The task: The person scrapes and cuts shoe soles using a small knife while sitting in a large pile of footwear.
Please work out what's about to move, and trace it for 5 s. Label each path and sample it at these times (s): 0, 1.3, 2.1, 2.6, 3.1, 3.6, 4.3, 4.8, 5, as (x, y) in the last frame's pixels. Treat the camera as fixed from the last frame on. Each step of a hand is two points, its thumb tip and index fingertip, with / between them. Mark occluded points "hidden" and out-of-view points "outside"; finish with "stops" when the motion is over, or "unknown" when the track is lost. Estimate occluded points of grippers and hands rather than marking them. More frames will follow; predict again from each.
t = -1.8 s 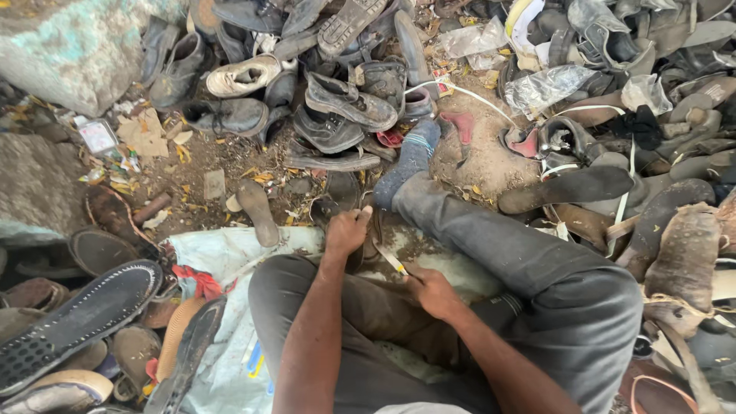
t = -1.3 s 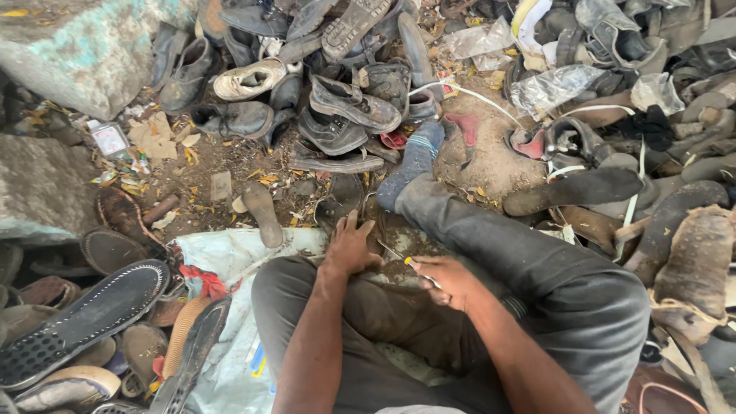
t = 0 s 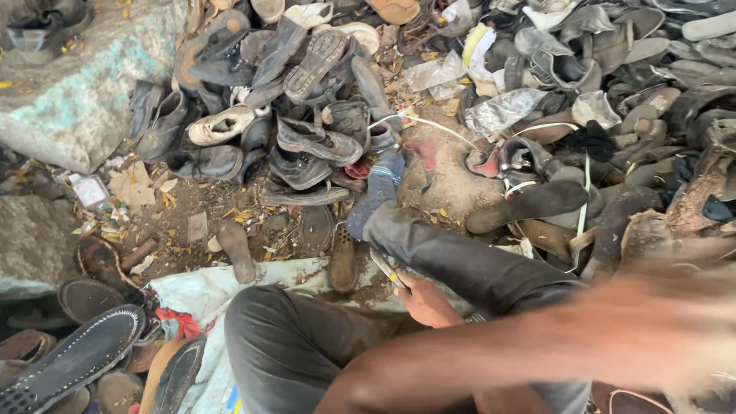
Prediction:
small knife with yellow band: (391, 275) (382, 284) (406, 256) (403, 263) (396, 271) (375, 251) (383, 265) (381, 278) (376, 275)
worn brown shoe: (306, 197) (306, 197) (324, 247) (336, 250) (347, 246) stops
left hand: (654, 347)/(662, 317) (311, 221)/(297, 208) (345, 261)/(329, 255) (336, 266)/(309, 234) (362, 257)/(349, 229) (364, 262)/(358, 240) (363, 261)/(352, 244) (359, 259)/(347, 243) (357, 258)/(345, 243)
right hand: (397, 291)/(399, 274) (390, 302)/(389, 282) (409, 273)/(411, 256) (408, 283)/(411, 263) (401, 286)/(403, 267) (382, 267)/(381, 248) (389, 278)/(388, 273) (386, 287)/(383, 283) (382, 283)/(377, 283)

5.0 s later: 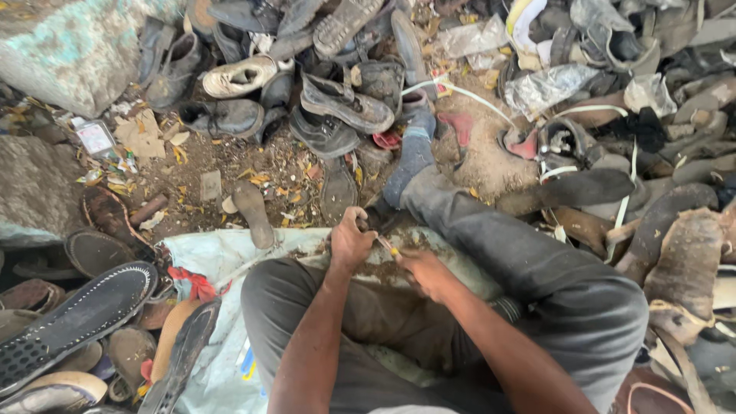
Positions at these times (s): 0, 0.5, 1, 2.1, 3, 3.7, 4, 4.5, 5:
small knife with yellow band: (392, 250) (383, 247) (378, 263) (397, 267) (413, 287) (410, 269) (413, 268) (417, 253) (406, 244)
worn brown shoe: (373, 219) (371, 219) (371, 221) (377, 228) (396, 228) (407, 228) (406, 228) (355, 237) (348, 236)
left hand: (374, 231)/(362, 215) (374, 231)/(360, 217) (374, 228)/(357, 214) (394, 235)/(386, 231) (410, 226)/(405, 225) (404, 208)/(401, 210) (388, 246)/(400, 234) (399, 238)/(392, 236) (390, 220)/(386, 218)
right hand: (398, 259)/(392, 258) (387, 256)/(384, 257) (378, 273)/(378, 269) (402, 280)/(403, 276) (410, 300)/(413, 286) (400, 270)/(397, 267) (409, 283)/(404, 285) (420, 263)/(418, 254) (412, 259)/(412, 255)

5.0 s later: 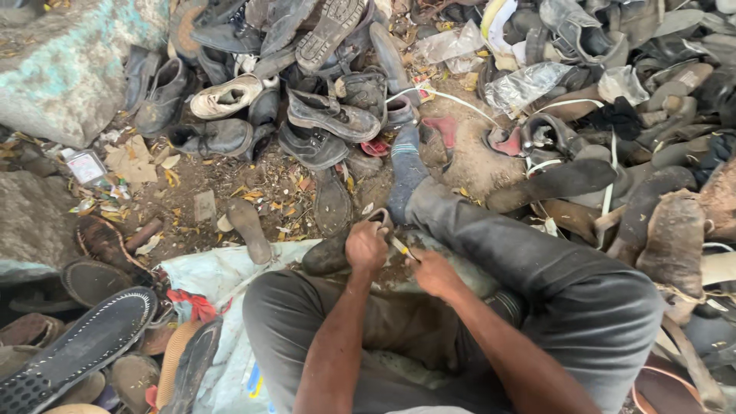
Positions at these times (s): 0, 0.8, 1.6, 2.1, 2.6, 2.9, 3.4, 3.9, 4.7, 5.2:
small knife with yellow band: (403, 248) (385, 270) (373, 264) (392, 248) (392, 261) (384, 261) (388, 308) (417, 259) (402, 273) (388, 301)
worn brown shoe: (345, 245) (342, 243) (343, 241) (361, 225) (362, 219) (363, 221) (362, 219) (370, 203) (376, 218) (377, 224)
left hand: (385, 226)/(380, 224) (368, 224)/(362, 224) (360, 219)/(353, 215) (379, 245)/(371, 238) (378, 240)/(370, 233) (378, 240)/(369, 235) (373, 242)/(366, 224) (397, 216)/(385, 201) (390, 233)/(381, 205) (387, 225)/(378, 202)
right hand: (410, 263)/(409, 258) (387, 285)/(392, 276) (380, 279)/(379, 266) (396, 262)/(398, 252) (396, 284)/(399, 282) (390, 280)/(392, 273) (391, 320)/(392, 313) (424, 280)/(427, 263) (406, 285)/(408, 282) (390, 319)/(391, 309)

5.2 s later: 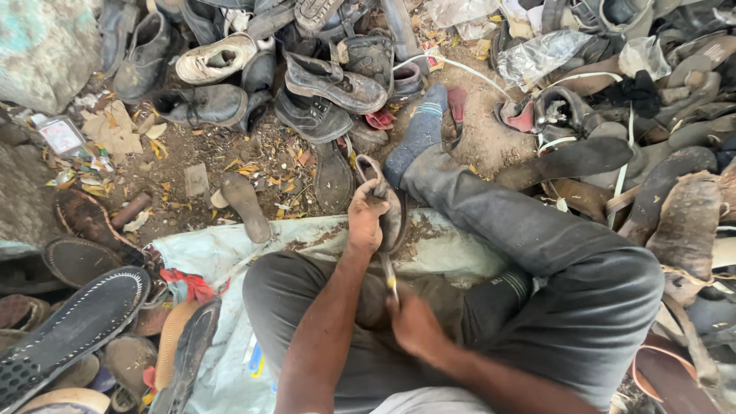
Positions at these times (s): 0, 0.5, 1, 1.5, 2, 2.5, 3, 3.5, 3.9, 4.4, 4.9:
small knife with yellow band: (390, 279) (398, 280) (397, 216) (390, 215) (390, 240) (399, 251) (429, 282) (413, 245) (406, 229) (414, 230) (414, 228)
worn brown shoe: (378, 201) (374, 195) (349, 183) (351, 189) (344, 200) (339, 217) (316, 230) (367, 195) stops
left hand: (389, 202)/(380, 178) (389, 198)/(356, 177) (356, 211)/(326, 186) (352, 216)/(323, 190) (344, 225)/(316, 212) (352, 244)/(314, 235) (320, 247)/(286, 240) (381, 215)/(352, 194) (393, 240)/(359, 193) (395, 243)/(360, 194) (374, 225)/(353, 191)
right hand: (392, 297)/(392, 287) (397, 296)/(399, 279) (406, 233)/(401, 211) (396, 236)/(389, 212) (405, 255)/(397, 242) (421, 262)/(408, 252) (442, 291)/(432, 277) (419, 255)/(415, 238) (413, 241)/(407, 228) (421, 238)/(415, 227) (422, 237)/(413, 224)

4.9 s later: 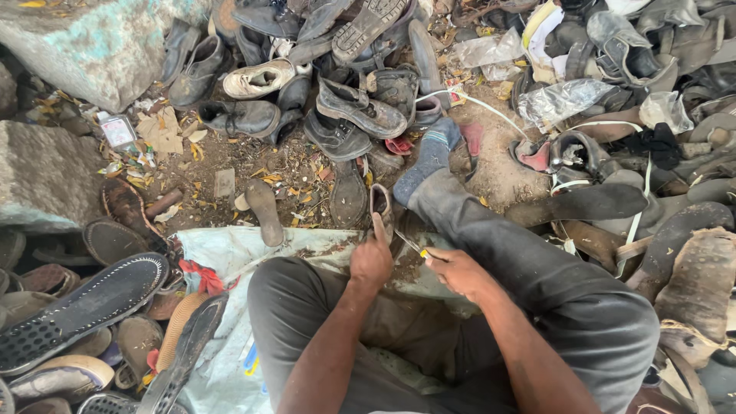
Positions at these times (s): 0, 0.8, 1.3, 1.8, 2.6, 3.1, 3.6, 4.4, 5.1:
small knife with yellow band: (422, 253) (422, 254) (420, 245) (427, 238) (428, 243) (451, 232) (425, 241) (397, 245) (400, 256)
brown shoe sole: (399, 228) (399, 228) (388, 234) (91, 238) hidden hidden hidden hidden hidden
black lace-up shoe: (337, 136) (337, 136) (337, 136) (337, 136) (338, 172) (368, 239) (378, 220) (383, 220) (384, 220)
left hand: (384, 246)/(367, 210) (636, 328)/(656, 224) (380, 234)/(376, 246) (133, 275)/(91, 266) (363, 204)/(357, 196) (392, 255)/(380, 244) (371, 235)/(368, 227) (378, 247)/(375, 236) (380, 242)/(375, 240)
right hand: (428, 262)/(422, 249) (428, 267)/(426, 252) (424, 258)/(423, 243) (431, 255)/(434, 239) (433, 258)/(434, 239) (451, 249)/(455, 231) (430, 260)/(433, 239) (414, 272)/(408, 239) (416, 281)/(410, 250)

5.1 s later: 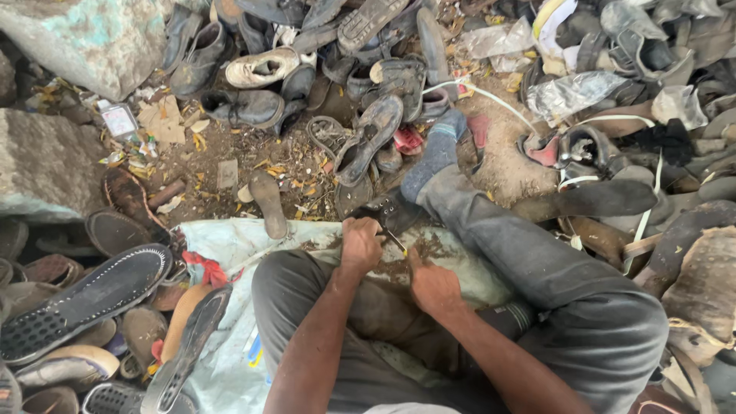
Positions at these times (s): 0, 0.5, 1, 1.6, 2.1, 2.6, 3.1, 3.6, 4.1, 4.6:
small knife with yellow band: (404, 250) (402, 244) (396, 251) (393, 270) (391, 273) (421, 258) (430, 264) (421, 261) (412, 271) (424, 276)
black lace-up shoe: (389, 214) (387, 213) (386, 213) (388, 215) (390, 215) (400, 214) (410, 221) (411, 224) (412, 219) (418, 223)
left hand: (384, 235)/(379, 233) (384, 232)/(378, 231) (384, 232)/(378, 232) (385, 233)/(380, 233) (387, 238)/(382, 226) (424, 233)/(416, 225) (427, 223)/(425, 218) (411, 210)/(411, 209) (402, 196)/(406, 201) (405, 236)/(418, 222)
right hand: (419, 274)/(414, 244) (406, 253)/(407, 252) (398, 260)/(395, 261) (397, 276)/(394, 273) (392, 282)/(387, 283) (418, 267)/(417, 273) (425, 279)/(429, 279) (415, 280)/(419, 277) (401, 283)/(406, 282) (416, 287)/(418, 283)

